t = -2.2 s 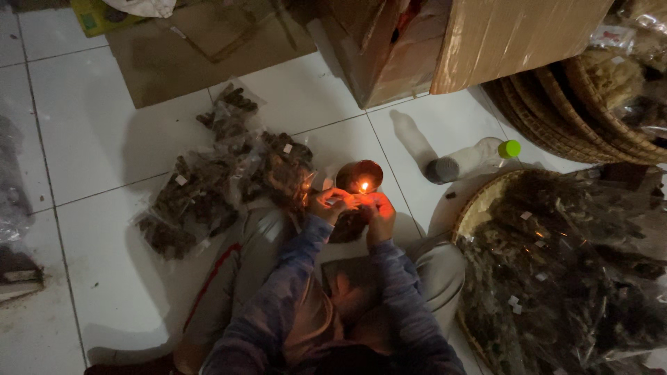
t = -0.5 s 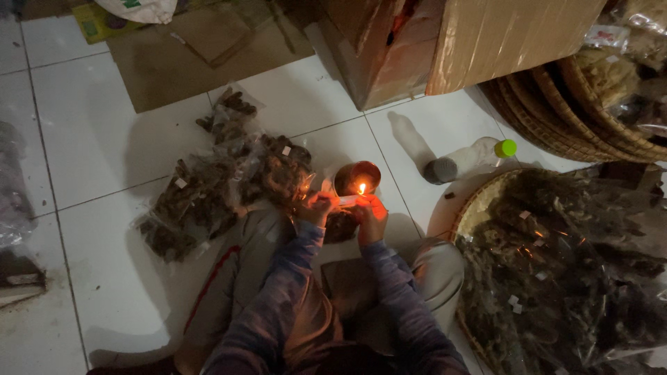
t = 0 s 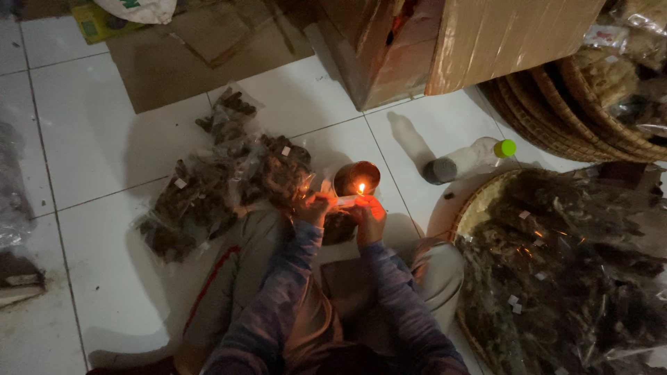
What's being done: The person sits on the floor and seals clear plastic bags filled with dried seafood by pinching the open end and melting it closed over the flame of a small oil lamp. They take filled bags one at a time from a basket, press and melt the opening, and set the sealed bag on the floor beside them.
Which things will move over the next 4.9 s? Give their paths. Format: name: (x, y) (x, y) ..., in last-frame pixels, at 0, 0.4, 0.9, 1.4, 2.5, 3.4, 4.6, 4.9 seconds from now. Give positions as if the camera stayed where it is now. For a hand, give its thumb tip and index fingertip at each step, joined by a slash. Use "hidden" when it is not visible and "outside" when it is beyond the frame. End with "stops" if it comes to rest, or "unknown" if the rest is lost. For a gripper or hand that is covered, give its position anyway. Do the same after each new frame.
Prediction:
clear plastic bag of dark dried seafood: (340, 224) (338, 225) (345, 227) (353, 227) (359, 224) (362, 227) (369, 227) (370, 227)
left hand: (331, 199)/(330, 197) (330, 197)/(328, 196) (349, 214)/(345, 209) (355, 210)/(352, 207) (354, 195)/(351, 195) (354, 199)/(349, 199) stops
right hand: (361, 198)/(357, 195) (359, 199)/(355, 196) (363, 218)/(372, 206) (388, 213)/(388, 212) (381, 202)/(377, 202) (388, 203)/(383, 200) (400, 208)/(395, 206) (403, 209)/(397, 208)

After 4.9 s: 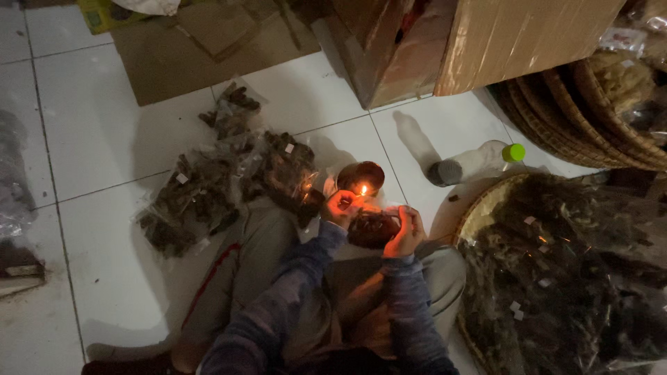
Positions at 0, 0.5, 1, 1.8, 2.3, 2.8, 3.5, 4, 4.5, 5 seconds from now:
clear plastic bag of dark dried seafood: (372, 227) (373, 226) (374, 226) (372, 223) (366, 222) (267, 146) (258, 172) stops
clear plastic bag of dried seafood strips: hidden hidden hidden hidden hidden (565, 275) (574, 287) (452, 257) (382, 238) (374, 257)
left hand: (359, 200)/(355, 199) (360, 201)/(355, 199) (359, 201)/(357, 200) (363, 204)/(360, 201) (357, 205)/(355, 199) (239, 135)/(238, 136) (340, 179)/(338, 175) (402, 271)/(424, 221) (382, 243)/(391, 212) (376, 248)/(391, 231)
right hand: (406, 210)/(400, 209) (407, 213)/(403, 212) (409, 216)/(409, 215) (403, 212)/(412, 205) (402, 217)/(404, 215) (571, 264)/(594, 266) (572, 283)/(594, 279) (520, 258)/(509, 249) (411, 233)/(419, 191) (412, 228)/(397, 203)

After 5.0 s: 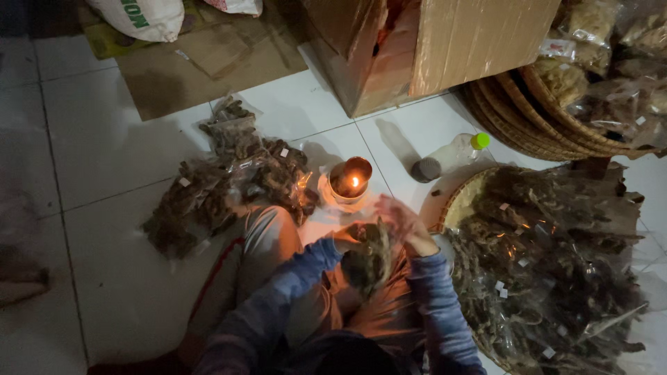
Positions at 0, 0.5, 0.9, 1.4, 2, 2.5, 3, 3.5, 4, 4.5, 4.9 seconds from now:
clear plastic bag of dried seafood strips: (368, 257) (360, 250) (383, 230) (384, 229) (403, 234) (420, 242) (425, 253) (426, 254) (418, 245) (415, 249) (417, 251)
left hand: (369, 249)/(382, 231) (367, 255)/(374, 235) (384, 253)/(384, 218) (391, 248)/(393, 217) (408, 256)/(413, 225) (424, 242)/(422, 221) (421, 244)/(424, 231) (428, 248)/(431, 228) (407, 220)/(413, 221) (402, 217)/(405, 227) (411, 235)/(411, 232)
right hand: (401, 223)/(386, 202) (380, 233)/(383, 226) (402, 208)/(408, 211) (404, 228)/(406, 204) (425, 238)/(427, 227) (440, 240)/(442, 234) (438, 258)/(440, 235) (437, 266)/(443, 232) (448, 242)/(443, 232) (442, 240)/(445, 229) (437, 246)/(441, 229)

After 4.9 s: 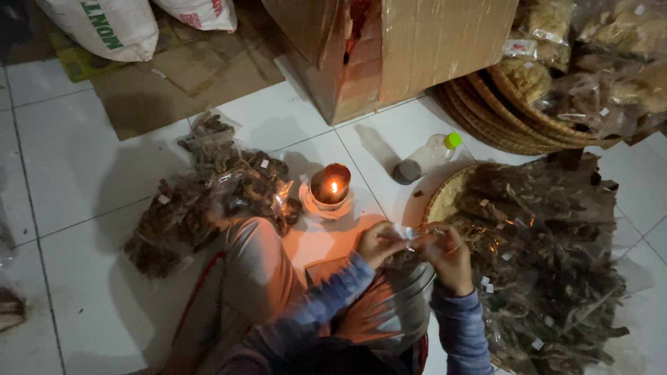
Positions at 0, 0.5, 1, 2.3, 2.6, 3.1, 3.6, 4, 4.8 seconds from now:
clear plastic bag of dried seafood strips: (405, 253) (402, 249) (400, 243) (397, 256) (393, 252) (338, 247) (339, 236) stops
left hand: (398, 237)/(398, 234) (387, 223)/(396, 219) (385, 222)/(394, 217) (402, 238)/(405, 228) (396, 229)/(397, 225) (343, 207)/(342, 204) (342, 197)/(339, 197) stops
right hand: (424, 247)/(427, 229) (436, 236)/(434, 228) (438, 232)/(441, 232) (424, 240)/(423, 225) (409, 229)/(409, 225) (353, 210)/(349, 208) (347, 197)/(346, 196) stops

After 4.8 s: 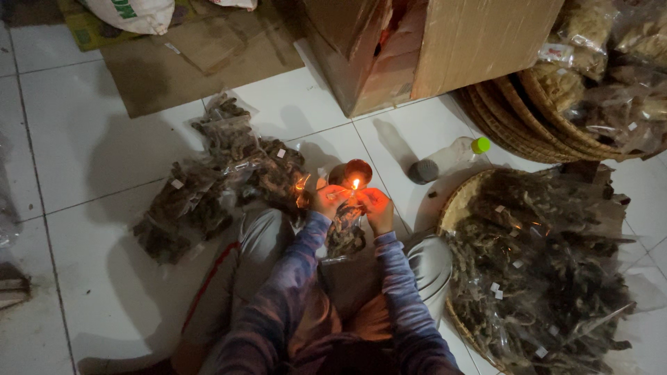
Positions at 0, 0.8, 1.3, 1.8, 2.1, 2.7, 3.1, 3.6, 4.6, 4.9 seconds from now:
clear plastic bag of dried seafood strips: (345, 229) (343, 227) (339, 224) (337, 222) (337, 221) (334, 220) (332, 221) (342, 220) (349, 225) (353, 218)
left hand: (350, 190)/(347, 190) (349, 188)/(347, 185) (343, 189)/(342, 188) (340, 188)/(339, 187) (336, 187)/(337, 185) (331, 187)/(332, 186) (330, 186)/(328, 184) (347, 195)/(345, 191) (356, 192)/(351, 188) (354, 191)/(350, 188)

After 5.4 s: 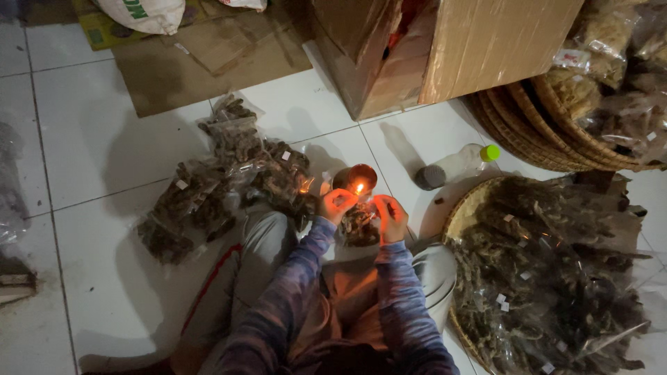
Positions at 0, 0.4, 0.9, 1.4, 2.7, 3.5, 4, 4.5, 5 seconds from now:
left hand: (359, 195)/(356, 192) (359, 198)/(352, 194) (357, 197)/(352, 195) (358, 196)/(352, 194) (358, 196)/(354, 196) (357, 199)/(354, 197) (358, 199)/(356, 196) (360, 199)/(357, 197) (366, 218)/(364, 213)
right hand: (379, 197)/(375, 195) (382, 199)/(380, 195) (385, 202)/(383, 200) (382, 205)/(385, 199) (396, 205)/(396, 201) (399, 208)/(397, 207) (400, 208)/(397, 207) (401, 208)/(400, 206) (374, 216)/(377, 214)

